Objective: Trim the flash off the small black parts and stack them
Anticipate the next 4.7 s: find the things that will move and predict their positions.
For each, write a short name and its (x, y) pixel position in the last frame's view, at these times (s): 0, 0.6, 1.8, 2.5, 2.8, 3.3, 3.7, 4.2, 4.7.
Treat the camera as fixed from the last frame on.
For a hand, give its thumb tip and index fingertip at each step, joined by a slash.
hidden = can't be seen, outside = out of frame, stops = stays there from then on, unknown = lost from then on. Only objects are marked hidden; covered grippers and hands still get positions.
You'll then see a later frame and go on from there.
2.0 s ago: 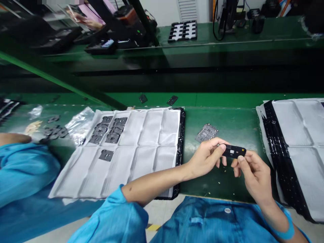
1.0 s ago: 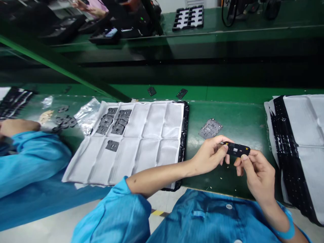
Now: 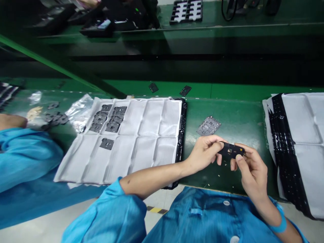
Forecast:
small black plastic plate: (232, 151) (235, 153) (235, 155) (233, 155) (233, 158) (227, 158) (202, 137) (204, 134) (204, 134)
small black plastic plate: (186, 90) (186, 90) (186, 90) (186, 90) (186, 90) (186, 90) (186, 90) (186, 90) (216, 87)
left hand: (226, 144)/(228, 148) (234, 149)/(235, 151) (231, 152)/(236, 156) (228, 152)/(230, 156) (228, 157)/(230, 162) (221, 154)/(226, 162) (198, 134)/(201, 133) (200, 108)/(201, 108) (217, 96)/(216, 92)
right hand: (237, 155)/(234, 148) (244, 148)/(240, 151) (242, 152)/(238, 154) (242, 152)/(235, 152) (241, 151)/(238, 155) (235, 152)/(232, 157) (226, 157)/(223, 154) (231, 158)/(223, 156) (236, 155)/(230, 152)

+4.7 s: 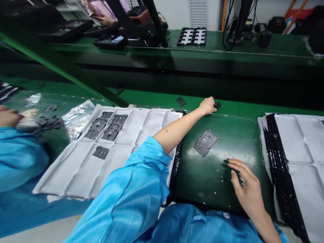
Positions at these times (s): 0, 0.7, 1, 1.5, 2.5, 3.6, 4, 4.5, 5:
small black plastic plate: (217, 105) (255, 170) (256, 174) (257, 175) (250, 175) (244, 174) (243, 174) (249, 169) (244, 171)
left hand: (216, 111)/(215, 108) (237, 170)/(235, 159) (237, 168)/(228, 175) (237, 171)/(227, 176) (233, 163)/(227, 174) (230, 161)/(225, 171) (226, 163)/(225, 170) (231, 168)/(234, 164) (233, 160)/(232, 164)
right hand: (233, 172)/(227, 168) (244, 166)/(243, 164) (247, 166)/(240, 163) (246, 166)/(241, 165) (242, 172)/(237, 179) (238, 173)/(235, 185) (238, 172)/(233, 182) (247, 167)/(239, 173) (242, 168)/(235, 175)

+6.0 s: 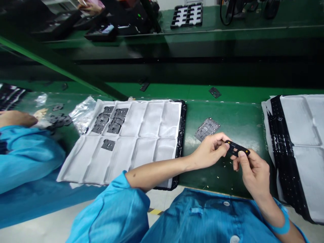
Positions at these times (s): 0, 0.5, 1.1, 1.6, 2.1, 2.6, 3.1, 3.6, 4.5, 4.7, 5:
small black plastic plate: (237, 151) (234, 151) (237, 154) (236, 152) (237, 153) (237, 155) (234, 152) (235, 150) (231, 154) (229, 153) (223, 153)
left hand: (232, 147)/(230, 148) (230, 143)/(232, 147) (236, 148)/(230, 155) (235, 147)/(229, 153) (233, 149)/(230, 155) (233, 152)/(233, 158) (230, 147)/(226, 152) (229, 147)/(227, 155) (227, 150)/(224, 154) (225, 150)/(222, 153) (218, 150)/(215, 150)
right hand: (240, 152)/(233, 159) (237, 153)/(232, 161) (244, 153)/(238, 152) (242, 154)/(236, 152) (244, 153)/(235, 154) (244, 151)/(237, 156) (241, 153)/(235, 157) (235, 155)/(232, 153) (238, 149)/(231, 151) (235, 149)/(228, 151) (229, 150)/(222, 153)

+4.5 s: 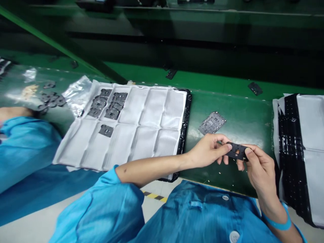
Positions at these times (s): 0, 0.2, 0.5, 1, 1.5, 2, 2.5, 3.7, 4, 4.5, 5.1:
small black plastic plate: (238, 152) (236, 151) (229, 151) (213, 143) (206, 133) stops
small black plastic plate: (172, 74) (172, 74) (172, 74) (172, 74) (172, 74) (182, 72) (268, 149) (322, 168) (303, 165) (281, 165) (255, 148)
left hand: (235, 148)/(231, 152) (233, 148)/(229, 150) (225, 147)/(221, 146) (209, 139)/(208, 140) (200, 121)/(202, 118) (188, 76)/(183, 72) (232, 139)/(233, 141) (245, 163)/(239, 137) (255, 163)/(261, 146) (244, 154)/(239, 161) (236, 151)/(233, 160)
right hand: (246, 148)/(238, 149) (243, 148)/(234, 149) (236, 148)/(228, 150) (223, 150)/(220, 142) (225, 153)/(218, 149) (233, 155)/(224, 152) (245, 143)/(239, 135) (298, 160)/(298, 153) (280, 158)/(282, 148) (255, 155)/(248, 149) (248, 149)/(241, 147)

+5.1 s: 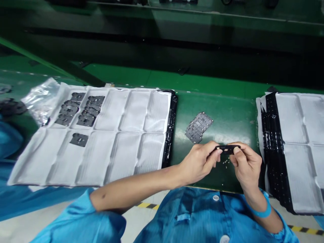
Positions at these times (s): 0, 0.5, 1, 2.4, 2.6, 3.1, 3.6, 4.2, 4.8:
small black plastic plate: (228, 149) (220, 148) (209, 158) (244, 163) (248, 162) (242, 165) (235, 167) (231, 167) (229, 167)
left hand: (221, 151)/(219, 160) (215, 148)/(214, 158) (206, 149)/(201, 159) (225, 170)/(226, 173) (221, 162)/(231, 164) (231, 156)/(234, 156) (227, 160)/(228, 158) (227, 159)/(225, 157) (224, 157)/(221, 159)
right hand: (233, 148)/(227, 147) (228, 149)/(223, 148) (220, 159)/(215, 162) (247, 162)/(242, 170) (250, 162)/(245, 167) (242, 164)/(238, 167) (237, 164)/(234, 170) (234, 164)/(231, 169) (232, 166)/(229, 162)

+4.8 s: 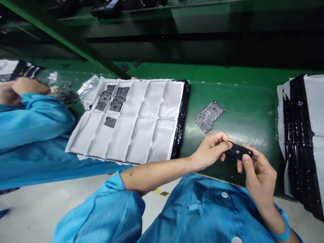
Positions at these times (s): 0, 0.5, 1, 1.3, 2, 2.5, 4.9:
small black plastic plate: (238, 152) (239, 155) (237, 156) (236, 157) (234, 157) (227, 153) (201, 128)
small black plastic plate: (138, 63) (138, 63) (138, 63) (138, 63) (138, 63) (138, 63) (177, 51)
left hand: (234, 145)/(231, 147) (238, 148)/(232, 151) (236, 150)/(231, 154) (235, 154)/(230, 157) (227, 153)/(224, 155) (216, 147)/(214, 152) (182, 58)/(181, 60)
right hand: (243, 156)/(240, 152) (248, 155)/(241, 152) (247, 154)/(238, 152) (245, 155)/(237, 153) (239, 155)/(232, 151) (229, 150)/(223, 150) unknown

